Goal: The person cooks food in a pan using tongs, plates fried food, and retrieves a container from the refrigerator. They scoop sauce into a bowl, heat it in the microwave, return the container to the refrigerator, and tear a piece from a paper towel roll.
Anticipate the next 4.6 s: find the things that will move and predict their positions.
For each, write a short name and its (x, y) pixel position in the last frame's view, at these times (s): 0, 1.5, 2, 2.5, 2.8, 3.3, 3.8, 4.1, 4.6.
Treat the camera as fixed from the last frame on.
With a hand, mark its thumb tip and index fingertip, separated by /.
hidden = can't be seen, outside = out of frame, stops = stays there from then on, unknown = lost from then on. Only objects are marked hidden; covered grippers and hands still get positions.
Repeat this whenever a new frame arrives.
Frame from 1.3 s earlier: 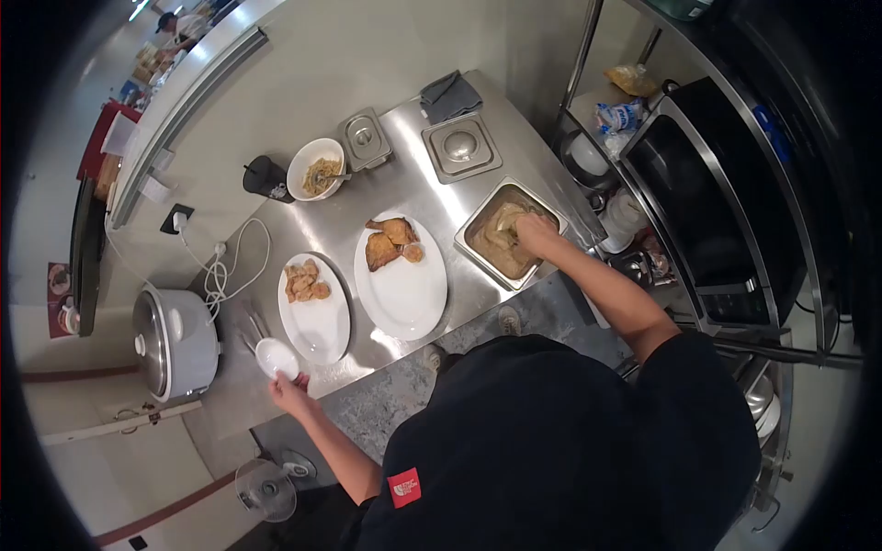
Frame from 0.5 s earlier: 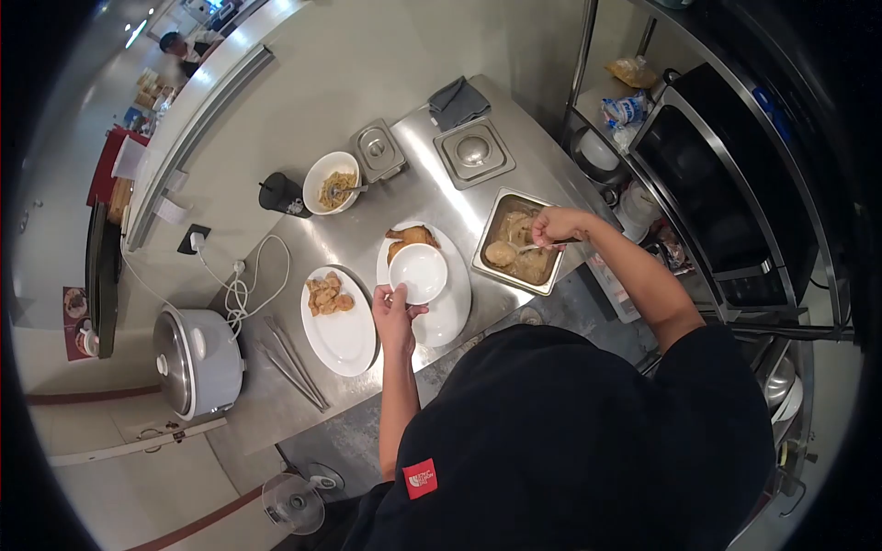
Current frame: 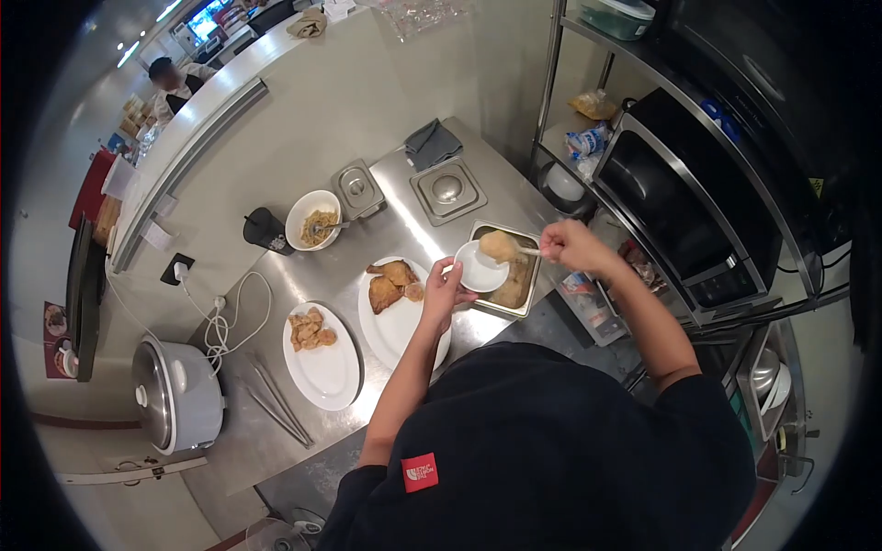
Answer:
small white bowl: (481, 266) (420, 257) (409, 275) (446, 264) (473, 253) (473, 261) (467, 265) (458, 268) (462, 281)
metal serving spoon: (514, 249) (486, 273) (487, 286) (501, 237) (495, 237) (496, 234) (491, 239) (496, 235) (503, 277)
left hand: (460, 263)/(460, 263) (393, 264)/(400, 259) (384, 283)/(390, 279) (419, 267)/(424, 262) (445, 252)/(450, 249) (444, 257)/(450, 255) (440, 260)/(445, 258) (430, 264)/(438, 262) (435, 277)/(440, 270)
right hand: (547, 259)/(547, 259) (510, 269)/(506, 266) (507, 281)/(507, 282) (530, 248)/(532, 248) (523, 248)/(525, 242) (522, 250)/(526, 249) (523, 256)/(522, 253) (514, 266)/(515, 267) (503, 290)/(514, 274)

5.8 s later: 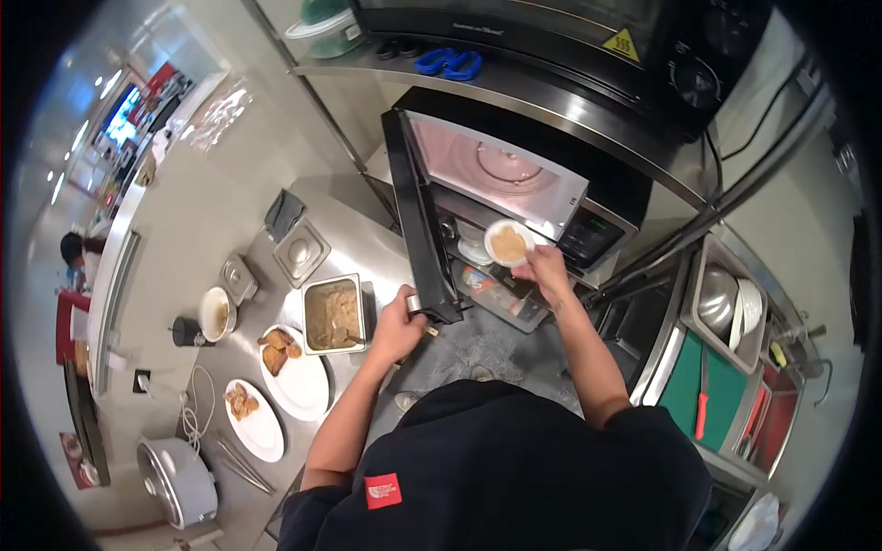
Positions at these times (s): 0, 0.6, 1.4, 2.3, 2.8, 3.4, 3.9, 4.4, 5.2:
small white bowl: (509, 242) (504, 158) hidden hidden hidden hidden hidden hidden hidden
square steel sauce container: (333, 314) (333, 314) (333, 314) (333, 314) (333, 314) (333, 314) (333, 314) (327, 316) (287, 387)
large square steel lid: (300, 252) (300, 252) (300, 252) (300, 252) (299, 252) (270, 236) (300, 307) (314, 314) (272, 401)
microwave door: (420, 220) (421, 214) (475, 181) (449, 184) (449, 184) (449, 184) (449, 184) (449, 184) hidden
left hand: (419, 312)/(416, 294) (429, 318)/(423, 297) (557, 241)/(550, 218) (271, 348)/(276, 346) (263, 364)/(266, 359) (260, 339)/(264, 335) (262, 351)/(264, 346) (306, 342)/(295, 329) (273, 432)/(273, 428)
right hand: (527, 252)/(519, 248) (511, 157)/(516, 156) (575, 250)/(606, 261) (466, 277)/(468, 277) (316, 233)/(319, 232) (292, 223)/(289, 219) (336, 299)/(323, 300) (346, 292)/(328, 292) (284, 375)/(281, 368)

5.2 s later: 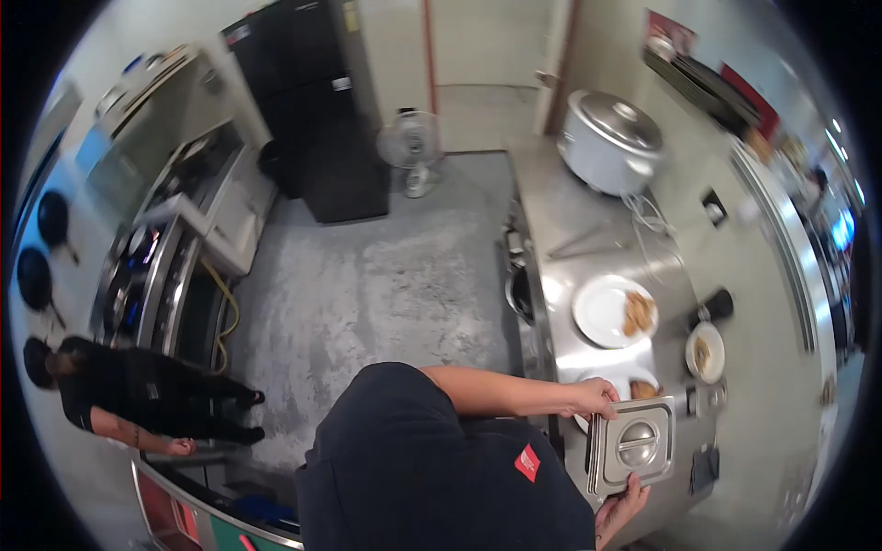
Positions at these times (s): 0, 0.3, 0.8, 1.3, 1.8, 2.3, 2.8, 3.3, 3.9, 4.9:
square steel sauce container: (626, 449) (526, 327) (340, 209) (242, 171) (211, 173) (212, 168) (245, 147) (280, 124) hidden hidden
large square steel lid: (634, 444) (527, 317) (338, 202) (239, 165) (208, 167) (208, 163) (245, 144) (282, 122) hidden hidden
black lower refrigerator door: (327, 154) (327, 154) (327, 154) (327, 154) (320, 139) (328, 140) (355, 162) (373, 175) (377, 178) (345, 152)
left hand: (617, 419)/(617, 407) (487, 302)/(489, 298) (309, 211)/(311, 209) (225, 183)/(223, 184) (197, 180)/(195, 181) (197, 173)/(196, 174) (229, 150)/(229, 148) (265, 127)/(266, 126) (288, 109)/(289, 111) (296, 113)/(297, 112)
right hand: (635, 475)/(640, 470) (539, 346)/(549, 337) (349, 202)/(353, 198) (261, 149)/(263, 155) (250, 128)/(249, 125) (255, 132)/(258, 132) (276, 178)/(284, 177) (309, 187)/(329, 180) (308, 181)/(328, 175) (280, 178)/(298, 167)

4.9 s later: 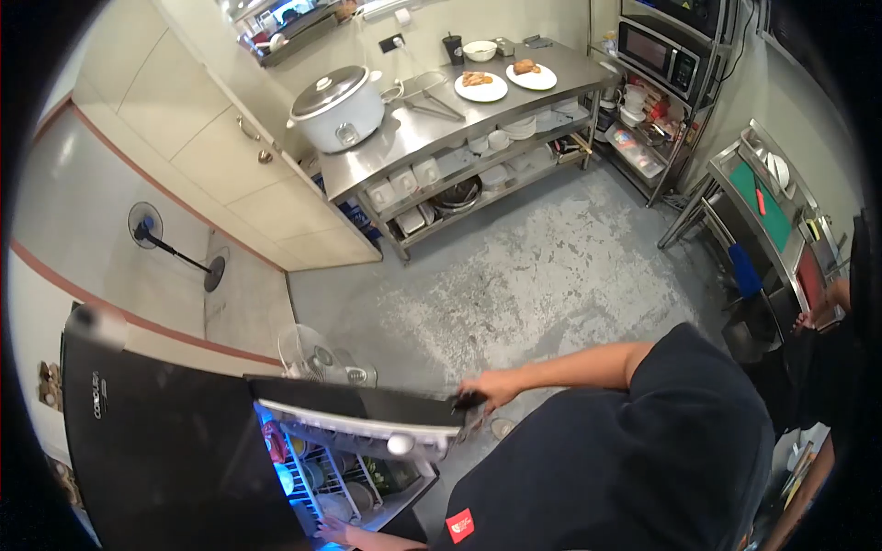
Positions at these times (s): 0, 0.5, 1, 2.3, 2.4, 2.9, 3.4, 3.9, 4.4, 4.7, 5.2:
black lower refrigerator door: (365, 420) (355, 450) stops
metal tongs: (436, 106) (436, 106) (436, 106) (456, 225) (480, 295) outside hidden hidden hidden hidden hidden
left hand: (323, 513)/(320, 514) (510, 461)/(508, 463) (485, 221)/(485, 230) (526, 236)/(513, 242) (558, 293)/(549, 304) (567, 509)/(562, 532) unknown
right hand: (487, 414)/(459, 391) (595, 306)/(580, 295) (642, 280)/(646, 284) (511, 177)/(506, 179) (509, 196)/(505, 198) (488, 270)/(487, 272) (417, 425)/(414, 428) (500, 381)/(499, 375) (571, 392)/(567, 381) (620, 318)/(616, 309) (631, 280)/(632, 285)

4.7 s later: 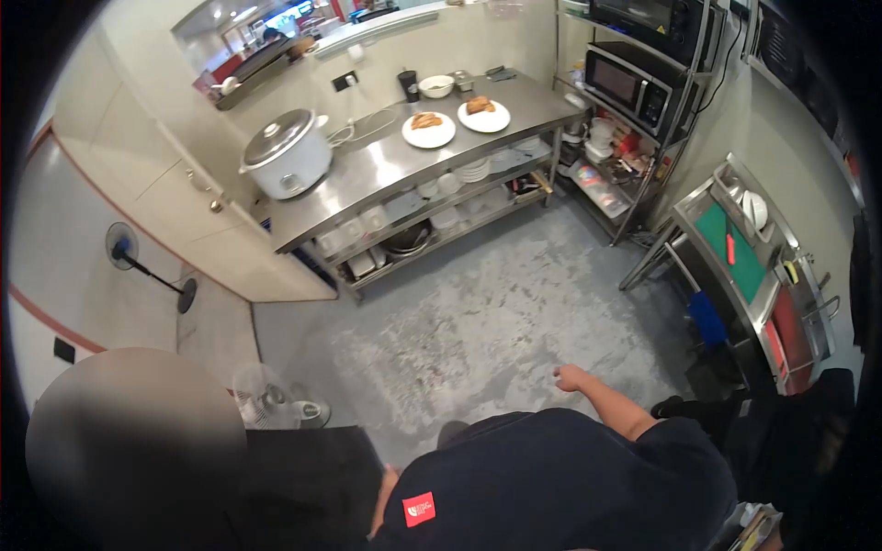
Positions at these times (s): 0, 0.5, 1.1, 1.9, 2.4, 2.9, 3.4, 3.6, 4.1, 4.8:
gray cloth: (499, 74) (499, 74) (499, 74) (502, 86) (428, 160) (409, 359) (404, 542) outside outside outside
left hand: (381, 457)/(379, 466) (425, 276)/(425, 291) (458, 201)/(455, 207) (477, 201)/(473, 210) (412, 179)/(412, 179) (401, 368)/(400, 378) (414, 505)/(416, 531) (445, 550)/outside outside outside
right hand: (556, 385)/(554, 375) (577, 341)/(577, 345) (539, 104)/(541, 104) (505, 82)/(508, 82) (440, 148)/(429, 155) (403, 352)/(403, 369) (396, 541)/(413, 542) outside outside outside

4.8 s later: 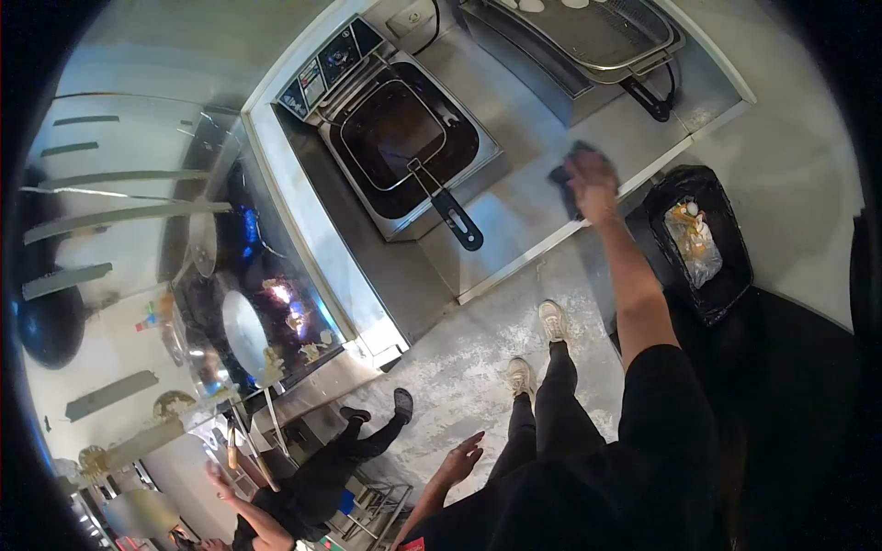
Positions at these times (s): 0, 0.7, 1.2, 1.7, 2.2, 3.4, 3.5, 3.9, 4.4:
gray cloth: (579, 179) (564, 444) outside outside outside outside outside hidden hidden
left hand: (480, 450)/(480, 433) (499, 400)/(490, 371) (594, 502)/(601, 477) (581, 478)/(581, 466) outside outside outside outside outside
right hand: (572, 184)/(571, 164) (558, 354)/(541, 347) (597, 518)/(597, 491) (542, 527)/(542, 523) outside outside outside outside outside

